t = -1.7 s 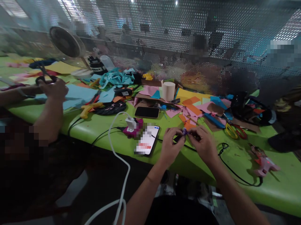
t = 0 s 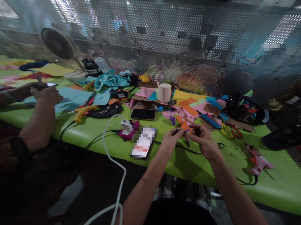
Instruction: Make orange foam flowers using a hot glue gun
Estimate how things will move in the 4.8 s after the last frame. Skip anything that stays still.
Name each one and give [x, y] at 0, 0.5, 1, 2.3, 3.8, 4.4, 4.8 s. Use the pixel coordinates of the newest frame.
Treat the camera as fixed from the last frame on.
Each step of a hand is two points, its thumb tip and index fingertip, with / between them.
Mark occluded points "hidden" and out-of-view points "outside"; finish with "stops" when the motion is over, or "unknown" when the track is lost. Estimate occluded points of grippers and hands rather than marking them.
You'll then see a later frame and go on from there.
left hand: [186, 130]/[185, 133] [184, 132]/[185, 130] [182, 127]/[182, 132] [171, 123]/[185, 121] [167, 126]/[181, 121] stops
right hand: [189, 134]/[190, 127] [205, 123]/[190, 123] [198, 130]/[189, 127] [179, 151]/[179, 133] [179, 153]/[175, 137] [179, 155]/[174, 141] [180, 150]/[177, 137]

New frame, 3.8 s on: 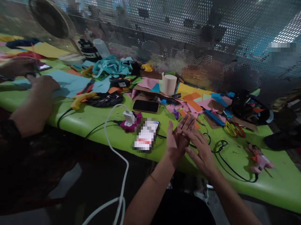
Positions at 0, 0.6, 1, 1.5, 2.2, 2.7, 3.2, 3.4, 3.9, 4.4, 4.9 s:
left hand: [172, 119]/[188, 115] [174, 119]/[187, 114] [171, 120]/[186, 114] [172, 121]/[186, 114] [175, 120]/[185, 118] [181, 128]/[193, 126] [174, 124]/[184, 116] [176, 124]/[187, 117] [172, 122]/[184, 115] [174, 123]/[186, 117] [174, 123]/[189, 117]
right hand: [185, 148]/[182, 132] [185, 150]/[181, 136] [186, 145]/[183, 131] [185, 143]/[181, 129] [194, 151]/[194, 150] [191, 146]/[187, 143] [184, 160]/[184, 139] [186, 158]/[186, 137] [184, 163]/[182, 142] [184, 158]/[182, 138] [188, 154]/[187, 137]

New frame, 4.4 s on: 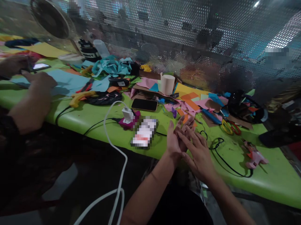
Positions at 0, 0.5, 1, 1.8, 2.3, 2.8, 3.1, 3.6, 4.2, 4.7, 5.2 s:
small purple strip: hidden hidden hidden hidden [189, 124] [189, 125] [190, 125] [192, 125] [195, 126] stops
left hand: [172, 120]/[184, 114] [172, 120]/[186, 115] [172, 120]/[186, 115] [178, 122]/[191, 119] [186, 129]/[183, 125] [187, 129]/[183, 127] [188, 129]/[183, 126] [190, 129]/[188, 123] [191, 131]/[188, 128] [193, 129]/[188, 127] [196, 126]/[190, 127]
right hand: [181, 153]/[180, 134] [186, 150]/[184, 133] [187, 149]/[185, 134] [189, 137]/[188, 137] [201, 129]/[200, 130] [193, 130]/[194, 133] [196, 131]/[196, 135] [202, 131]/[200, 133] [198, 128]/[196, 129] stops

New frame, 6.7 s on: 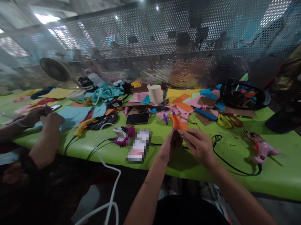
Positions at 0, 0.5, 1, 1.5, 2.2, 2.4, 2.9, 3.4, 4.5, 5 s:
left hand: [176, 128]/[181, 134] [174, 127]/[179, 133] [173, 128]/[179, 133] [175, 129]/[181, 133] [174, 129]/[181, 130] [176, 129]/[178, 133] [177, 128]/[177, 132] stops
right hand: [185, 139]/[178, 132] [184, 141]/[178, 130] [184, 142]/[177, 131] [183, 142]/[176, 130] [183, 142]/[177, 130] [183, 142]/[177, 130] [182, 142]/[177, 128] [183, 142]/[177, 129] [184, 143]/[183, 144] [180, 145]/[181, 143]

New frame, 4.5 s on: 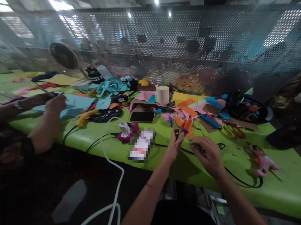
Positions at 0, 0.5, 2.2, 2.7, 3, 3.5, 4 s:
right hand: [192, 146]/[190, 147] [186, 149]/[187, 146] [184, 146]/[184, 143] [185, 144]/[184, 142] [186, 145]/[184, 141] [185, 147]/[183, 142] [185, 148]/[183, 143]

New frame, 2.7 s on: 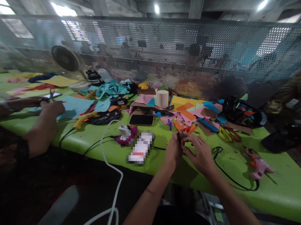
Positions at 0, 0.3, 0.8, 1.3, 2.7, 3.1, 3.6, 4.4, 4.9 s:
orange foam flower: [190, 130] [188, 130] [188, 129] [185, 129] [181, 127] stops
right hand: [184, 147]/[183, 145] [185, 148]/[183, 144] [184, 150]/[182, 145] [184, 152]/[182, 146] stops

